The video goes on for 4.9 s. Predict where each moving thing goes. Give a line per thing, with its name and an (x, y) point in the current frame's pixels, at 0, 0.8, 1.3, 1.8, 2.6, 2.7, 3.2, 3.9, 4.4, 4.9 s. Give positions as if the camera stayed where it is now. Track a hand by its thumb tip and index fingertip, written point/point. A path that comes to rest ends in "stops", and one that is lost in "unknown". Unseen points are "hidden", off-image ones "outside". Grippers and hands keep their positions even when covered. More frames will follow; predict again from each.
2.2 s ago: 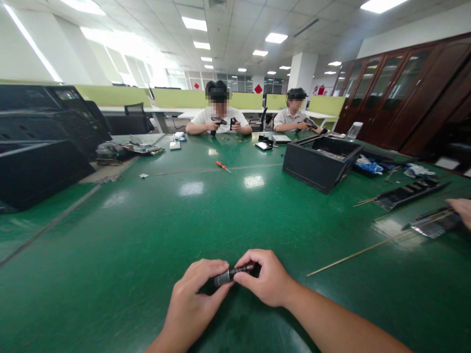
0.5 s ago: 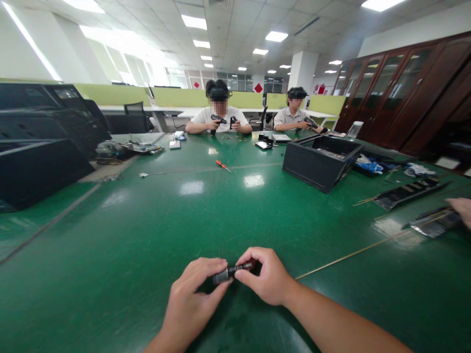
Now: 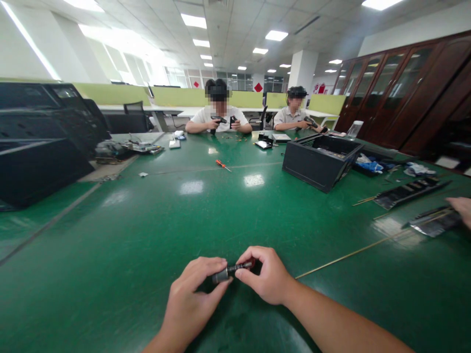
small metal coil spring: (244, 266) (245, 264) (245, 263) (246, 263) (248, 261) (248, 261) (249, 260) (250, 259) stops
right hand: (237, 274)/(237, 271) (239, 272)/(240, 269) (240, 271)/(240, 268) (242, 270)/(241, 268) (243, 267)/(243, 266) (243, 267)/(243, 266) (244, 266)/(244, 264) (245, 264)/(246, 264) stops

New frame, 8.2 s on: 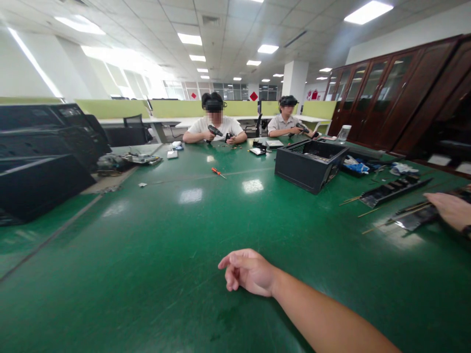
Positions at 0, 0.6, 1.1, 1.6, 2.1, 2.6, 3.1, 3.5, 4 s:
metal shaft with gray cylindrical head: hidden hidden (211, 258) (220, 266) stops
small metal coil spring: hidden hidden (218, 253) (230, 263) (234, 264) stops
right hand: (229, 259)/(220, 269) (225, 269)/(217, 277) (235, 274)/(228, 251) (232, 274)/(228, 257) (231, 273)/(228, 267) stops

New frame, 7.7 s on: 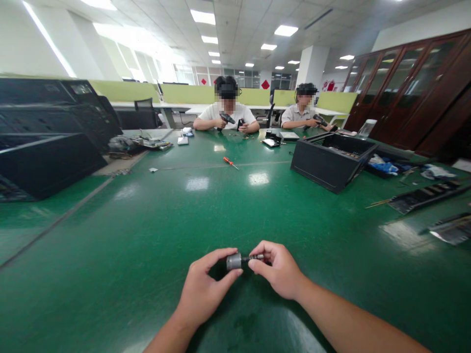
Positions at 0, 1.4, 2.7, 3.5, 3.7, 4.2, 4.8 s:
right hand: (249, 264)/(250, 261) (250, 263)/(253, 261) (251, 261)/(255, 258) (255, 257)/(258, 256) stops

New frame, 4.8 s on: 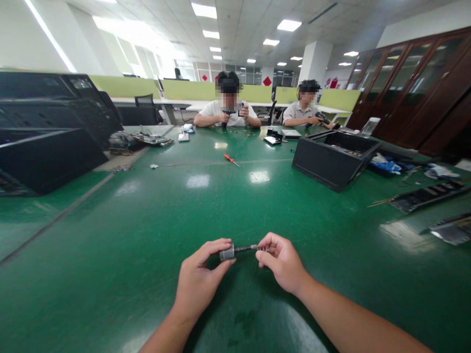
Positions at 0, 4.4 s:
left hand: (231, 258)/(231, 249) (219, 288)/(217, 269)
right hand: (256, 254)/(260, 252) (255, 284)/(244, 256)

